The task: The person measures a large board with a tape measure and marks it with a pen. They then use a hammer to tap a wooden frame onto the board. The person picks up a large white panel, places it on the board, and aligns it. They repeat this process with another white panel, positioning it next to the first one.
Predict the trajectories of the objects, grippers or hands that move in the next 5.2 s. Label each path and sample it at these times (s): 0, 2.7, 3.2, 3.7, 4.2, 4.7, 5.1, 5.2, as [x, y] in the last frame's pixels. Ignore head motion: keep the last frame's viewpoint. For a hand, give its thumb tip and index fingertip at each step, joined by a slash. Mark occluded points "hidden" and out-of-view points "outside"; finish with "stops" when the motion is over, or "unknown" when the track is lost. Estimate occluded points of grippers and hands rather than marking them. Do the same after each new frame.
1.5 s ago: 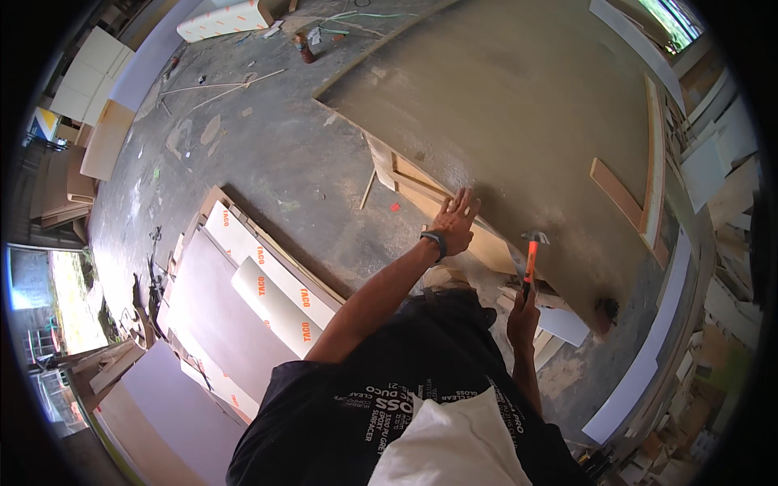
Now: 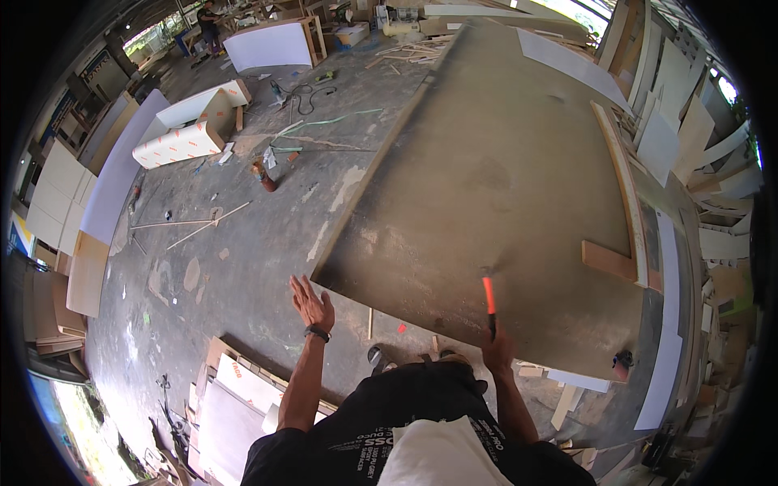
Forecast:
orange-handled claw hammer: [490, 301] [578, 375] stops
large glossy white panel: [574, 64] [574, 64] [574, 64] [574, 64] [574, 64] [560, 68] [572, 82] [569, 75]
left hand: [323, 295]/[303, 276] [243, 203]/[241, 204] [365, 53]/[366, 56] [391, 44]/[393, 47] [459, 21]/[462, 25] [525, 45]/[522, 53] [540, 60]/[537, 66] [542, 55]/[542, 60]
right hand: [487, 327]/[494, 321] [413, 165]/[417, 167] [429, 114]/[433, 116] [461, 62]/[465, 64] [492, 59]/[497, 59] stops

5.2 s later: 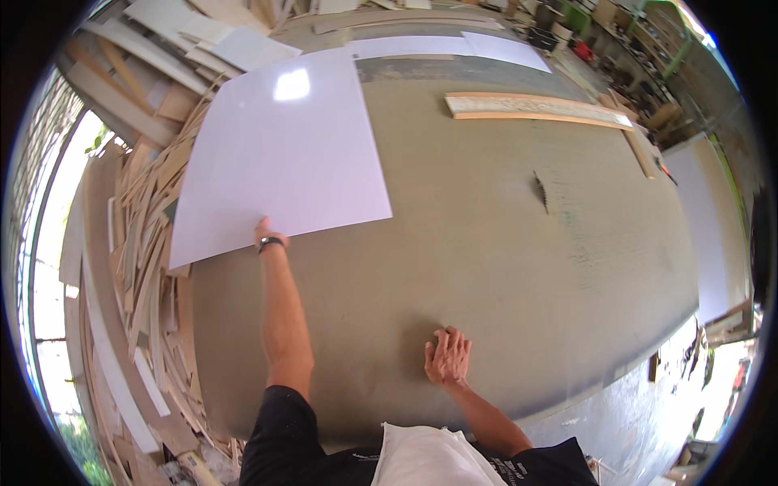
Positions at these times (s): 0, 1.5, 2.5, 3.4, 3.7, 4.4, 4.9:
large glossy white panel: [284, 156] [314, 347] outside hidden outside outside outside
left hand: [269, 214]/[278, 215] outside unknown
right hand: [433, 345]/[442, 333] [463, 325]/[477, 303] outside outside outside outside outside

